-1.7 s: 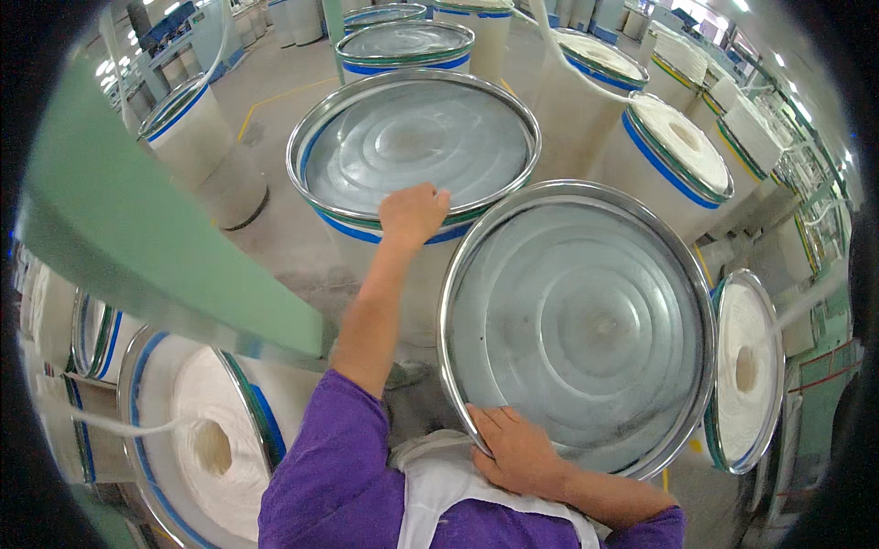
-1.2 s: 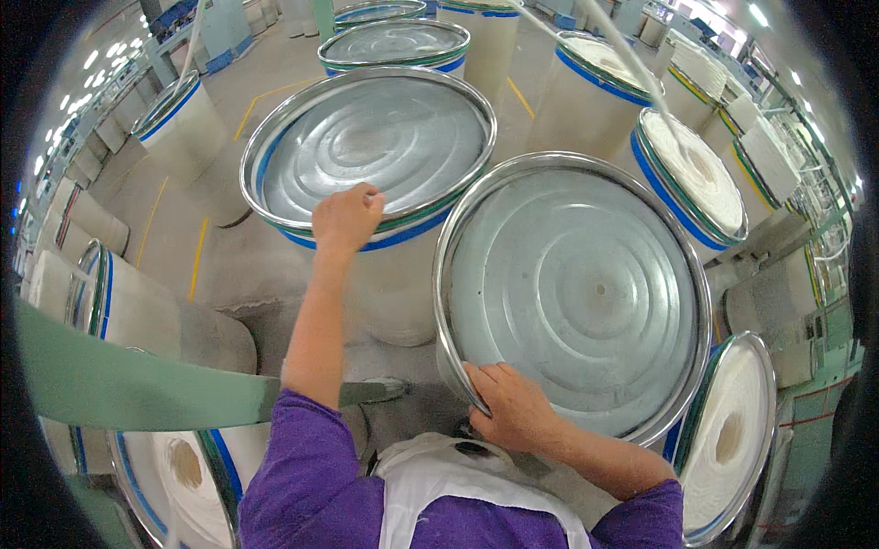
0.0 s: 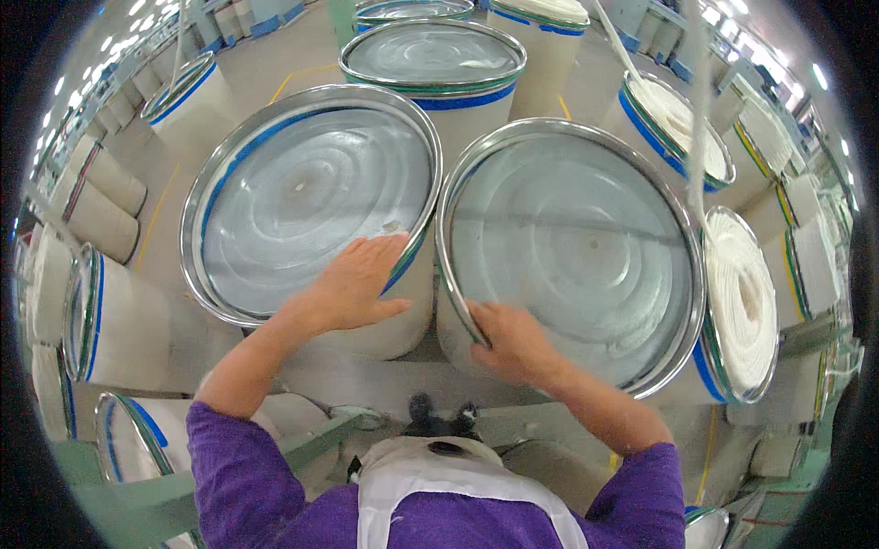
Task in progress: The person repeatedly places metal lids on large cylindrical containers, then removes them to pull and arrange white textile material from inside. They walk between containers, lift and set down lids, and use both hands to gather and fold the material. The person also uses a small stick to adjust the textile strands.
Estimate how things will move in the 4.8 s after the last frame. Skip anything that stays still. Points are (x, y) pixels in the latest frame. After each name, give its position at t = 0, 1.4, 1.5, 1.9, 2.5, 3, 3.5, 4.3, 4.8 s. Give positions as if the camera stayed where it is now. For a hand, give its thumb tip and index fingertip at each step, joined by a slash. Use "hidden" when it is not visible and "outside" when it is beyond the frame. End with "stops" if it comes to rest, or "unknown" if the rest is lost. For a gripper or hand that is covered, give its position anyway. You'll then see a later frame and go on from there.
empty white can with blue band: (569, 261) (524, 162) (524, 161) (531, 134) (541, 114) (522, 94) (510, 80) (493, 57) (480, 43)
empty white can with blue band: (316, 220) (311, 94) (311, 94) (325, 80) (333, 67) (324, 65) (319, 66) (335, 54) (341, 30)
left hand: (399, 296)/(407, 238) (356, 130)/(368, 105) (355, 129)/(368, 104) (362, 105)/(371, 87) (325, 92)/(326, 80) (310, 79)/(308, 67) (292, 80)/(290, 67) (293, 64)/(293, 54) (319, 42)/(320, 33)
right hand: (476, 347)/(470, 315) (490, 212)/(477, 189) (493, 199)/(483, 179) (481, 98)/(488, 97) (487, 103)/(487, 92) (469, 92)/(465, 78) (462, 57)/(462, 51) (452, 45)/(449, 36) (444, 23)/(444, 19)

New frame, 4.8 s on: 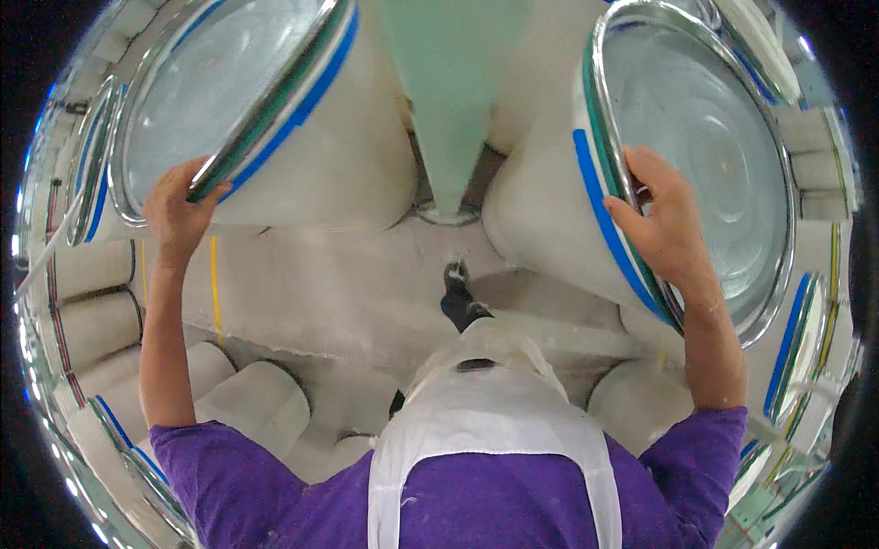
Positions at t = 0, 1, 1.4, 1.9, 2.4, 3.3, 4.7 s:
empty white can with blue band: (648, 185) (579, 30) (579, 30) (563, 9) (537, 4) outside outside
empty white can with blue band: (261, 117) outside outside outside outside outside outside
empty white can with blue band: (538, 62) (538, 62) (538, 62) (538, 62) outside outside outside
left hand: (219, 190)/(206, 164) (284, 12)/(274, 1) outside outside outside outside outside
right hand: (613, 202)/(614, 161) (649, 215)/(656, 216) (429, 48)/(452, 22) outside outside outside outside

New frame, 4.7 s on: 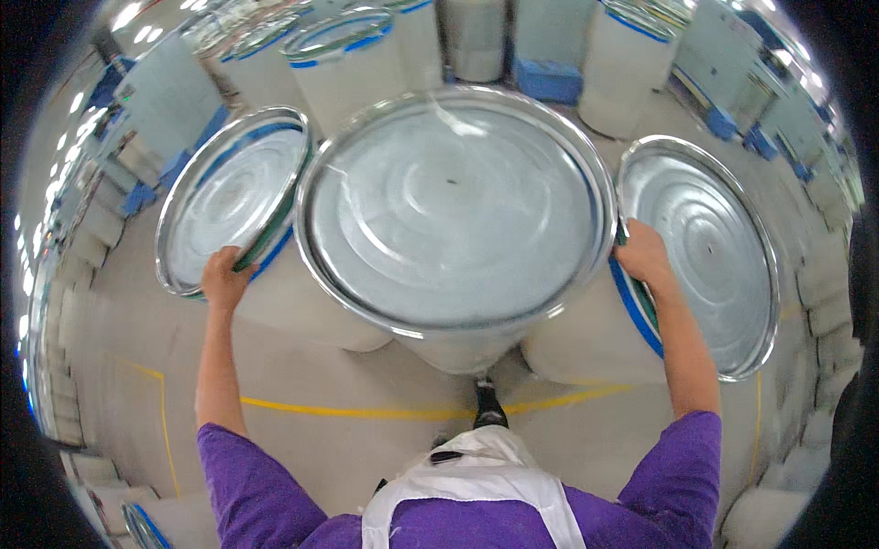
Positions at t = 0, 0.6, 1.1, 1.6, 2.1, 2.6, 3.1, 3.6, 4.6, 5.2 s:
empty white can with blue band: (673, 274) (509, 548) stops
empty white can with blue band: (254, 220) (254, 254) stops
empty white can with blue band: (456, 222) (477, 236) stops
empty white can with blue band: (165, 527) (165, 527) (165, 527) (165, 527) outside (161, 543) (154, 494) (147, 488) (191, 543) (246, 456)
left hand: (253, 270)/(239, 254) (329, 405)/(324, 388) outside outside outside outside (156, 542)/(148, 532) (172, 543)/(169, 539) outside outside
right hand: (620, 247)/(626, 234) (582, 95)/(577, 87) (180, 363)/(179, 359) (154, 496)/(152, 498) (145, 505)/(145, 508) (179, 546)/(178, 548) outside (183, 545)/(180, 546) outside outside

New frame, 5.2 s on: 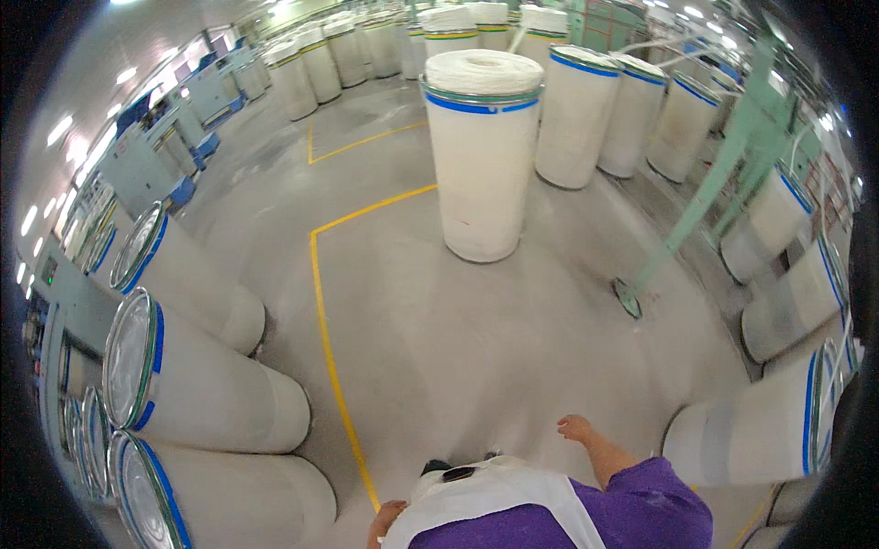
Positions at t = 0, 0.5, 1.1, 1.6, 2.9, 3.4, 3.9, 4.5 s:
left hand: (406, 506)/(404, 501) (357, 423)/(357, 421) (339, 265)/(338, 271) (333, 231)/(333, 238) (325, 129)/(324, 131) (344, 98)/(345, 100) (346, 92)/(346, 94) (355, 78)/(356, 80)
right hand: (556, 434)/(555, 427) (514, 378)/(512, 375) (448, 254)/(451, 256) (405, 177)/(407, 179) (387, 35)/(390, 35) (415, 9)/(422, 9) (406, 3)/(409, 1) (384, 24)/(386, 24)

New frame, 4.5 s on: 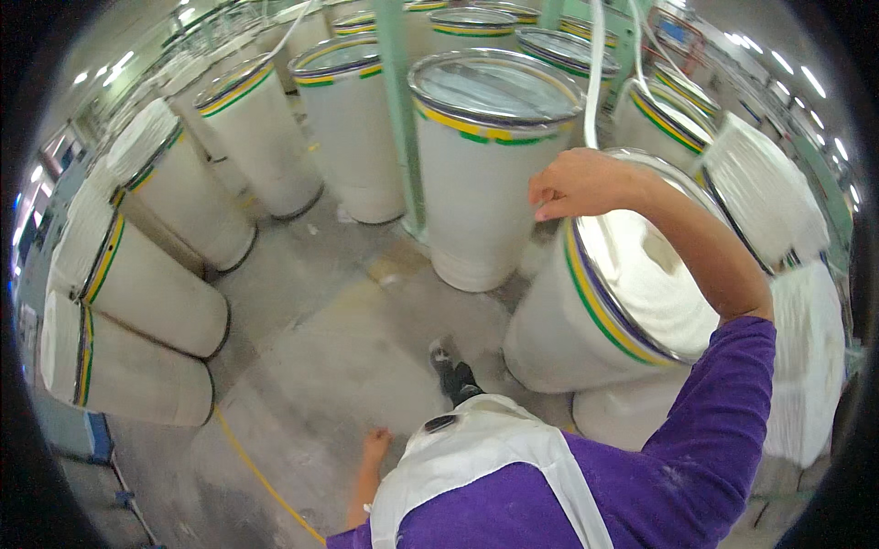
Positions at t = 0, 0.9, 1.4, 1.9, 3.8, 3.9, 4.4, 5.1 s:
empty white can with yellow and green bands: (488, 162) (473, 145) (462, 152) (425, 157) (112, 421) stops
empty white can with yellow and green bands: (350, 130) (350, 130) (350, 130) (350, 130) (350, 130) (350, 130) (350, 119) (325, 141)
left hand: (387, 432)/(387, 431) (318, 311)/(315, 306) (399, 173)/(403, 150) (422, 239)/(415, 227) (248, 424)/(245, 424) (299, 391)/(299, 391) (297, 326)/(299, 335) (338, 344)/(341, 359)
right hand: (544, 216)/(545, 203) (455, 139)/(456, 131) (515, 212)/(505, 192) (543, 189)/(518, 179) (316, 204)/(317, 196) (340, 136)/(342, 126) (343, 75)/(357, 72) (269, 112)/(269, 111)

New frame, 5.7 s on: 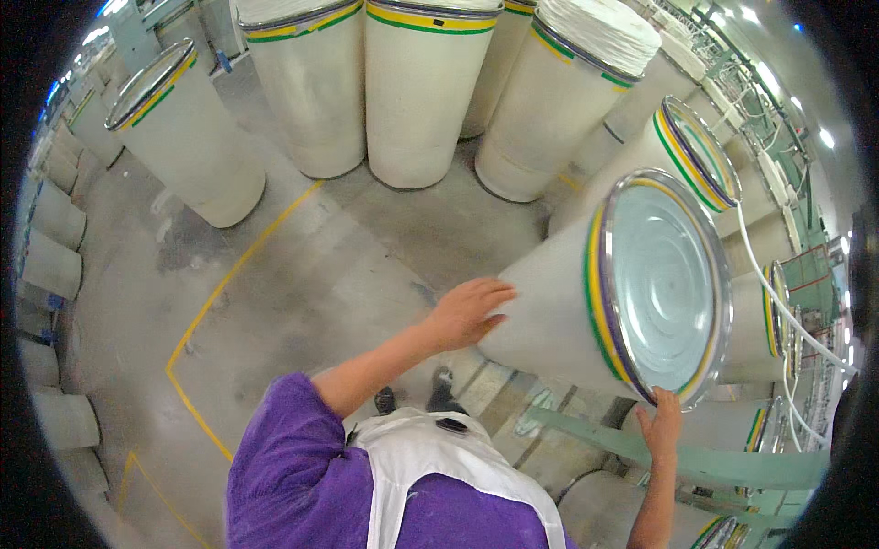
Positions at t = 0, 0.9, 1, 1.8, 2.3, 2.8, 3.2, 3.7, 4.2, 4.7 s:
empty white can with yellow and green bands: (618, 291) (401, 182) (360, 170) (239, 142) hidden hidden hidden hidden hidden hidden
left hand: (499, 326)/(509, 300) (424, 285)/(389, 303) (356, 249)/(332, 263) (265, 262)/(264, 256) (400, 276)/(399, 274) (508, 260)/(507, 259) (615, 267)/(611, 265) (734, 365)/(732, 367) (777, 388)/(777, 383) (776, 388)/(777, 385)
right hand: (641, 411)/(657, 390) (544, 218)/(543, 211) (497, 194)/(492, 186) (494, 323)/(500, 319) (463, 466)/(460, 467) (563, 400)/(563, 403) (607, 395)/(605, 396) (642, 430)/(637, 432) (747, 462)/(746, 467) (749, 485)/(747, 496)

